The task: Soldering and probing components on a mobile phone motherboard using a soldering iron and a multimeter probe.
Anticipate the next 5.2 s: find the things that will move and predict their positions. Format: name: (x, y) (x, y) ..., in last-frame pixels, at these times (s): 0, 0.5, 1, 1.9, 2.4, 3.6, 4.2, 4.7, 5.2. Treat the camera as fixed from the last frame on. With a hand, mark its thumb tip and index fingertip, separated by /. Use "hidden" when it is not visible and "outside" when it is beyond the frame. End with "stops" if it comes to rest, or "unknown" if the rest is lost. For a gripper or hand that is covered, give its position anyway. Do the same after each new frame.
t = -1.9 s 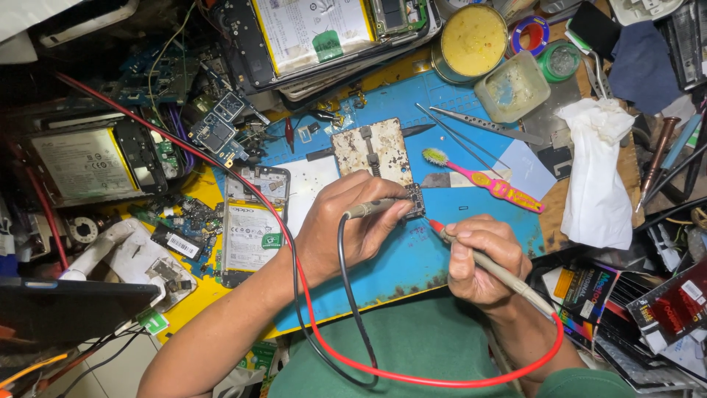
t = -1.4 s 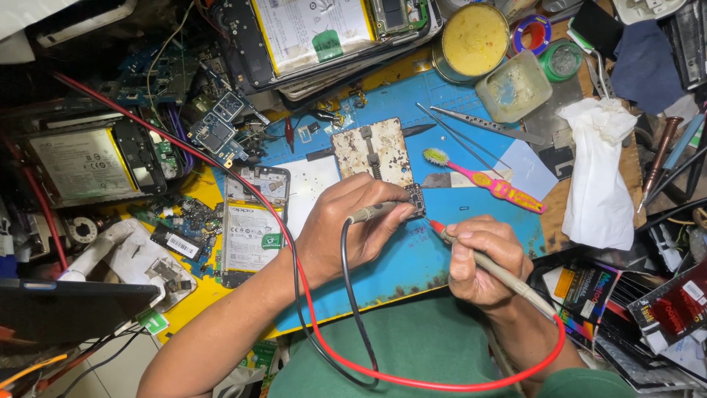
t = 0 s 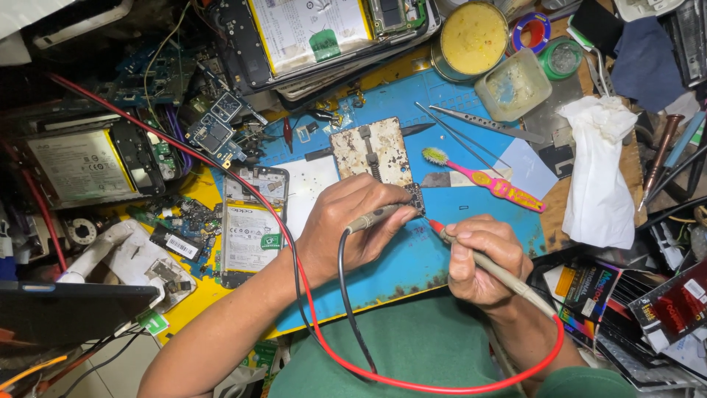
multimeter probe with black lead: (373, 217) (373, 216) (374, 218) (374, 219) (375, 218) (373, 222) (372, 226) (371, 225) (361, 232)

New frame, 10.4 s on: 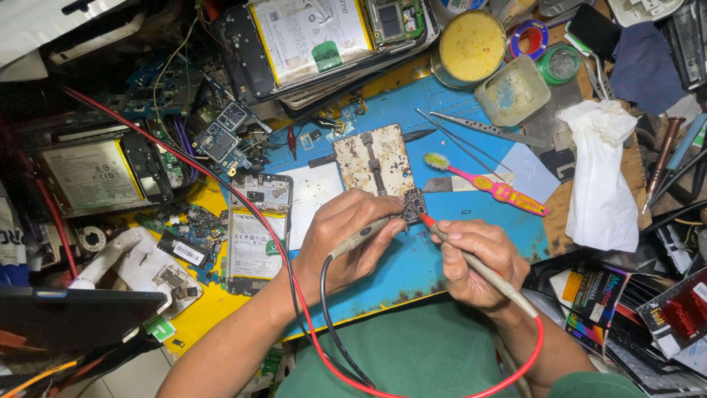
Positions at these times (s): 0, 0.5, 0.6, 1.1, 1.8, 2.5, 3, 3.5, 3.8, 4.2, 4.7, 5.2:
multimeter probe with black lead: (359, 237) (360, 236) (360, 236) (359, 237) (351, 249) (357, 243) stops

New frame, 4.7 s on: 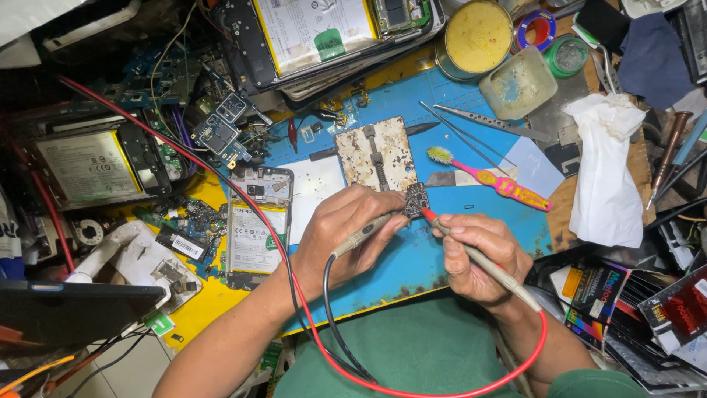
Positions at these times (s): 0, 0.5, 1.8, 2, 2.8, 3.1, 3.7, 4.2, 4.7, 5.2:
multimeter probe with black lead: (362, 234) (363, 234) (367, 235) (371, 234) stops
left hand: (405, 216)/(407, 205) (407, 215)/(409, 205) (413, 216)/(416, 206) (414, 216)/(417, 207) stops

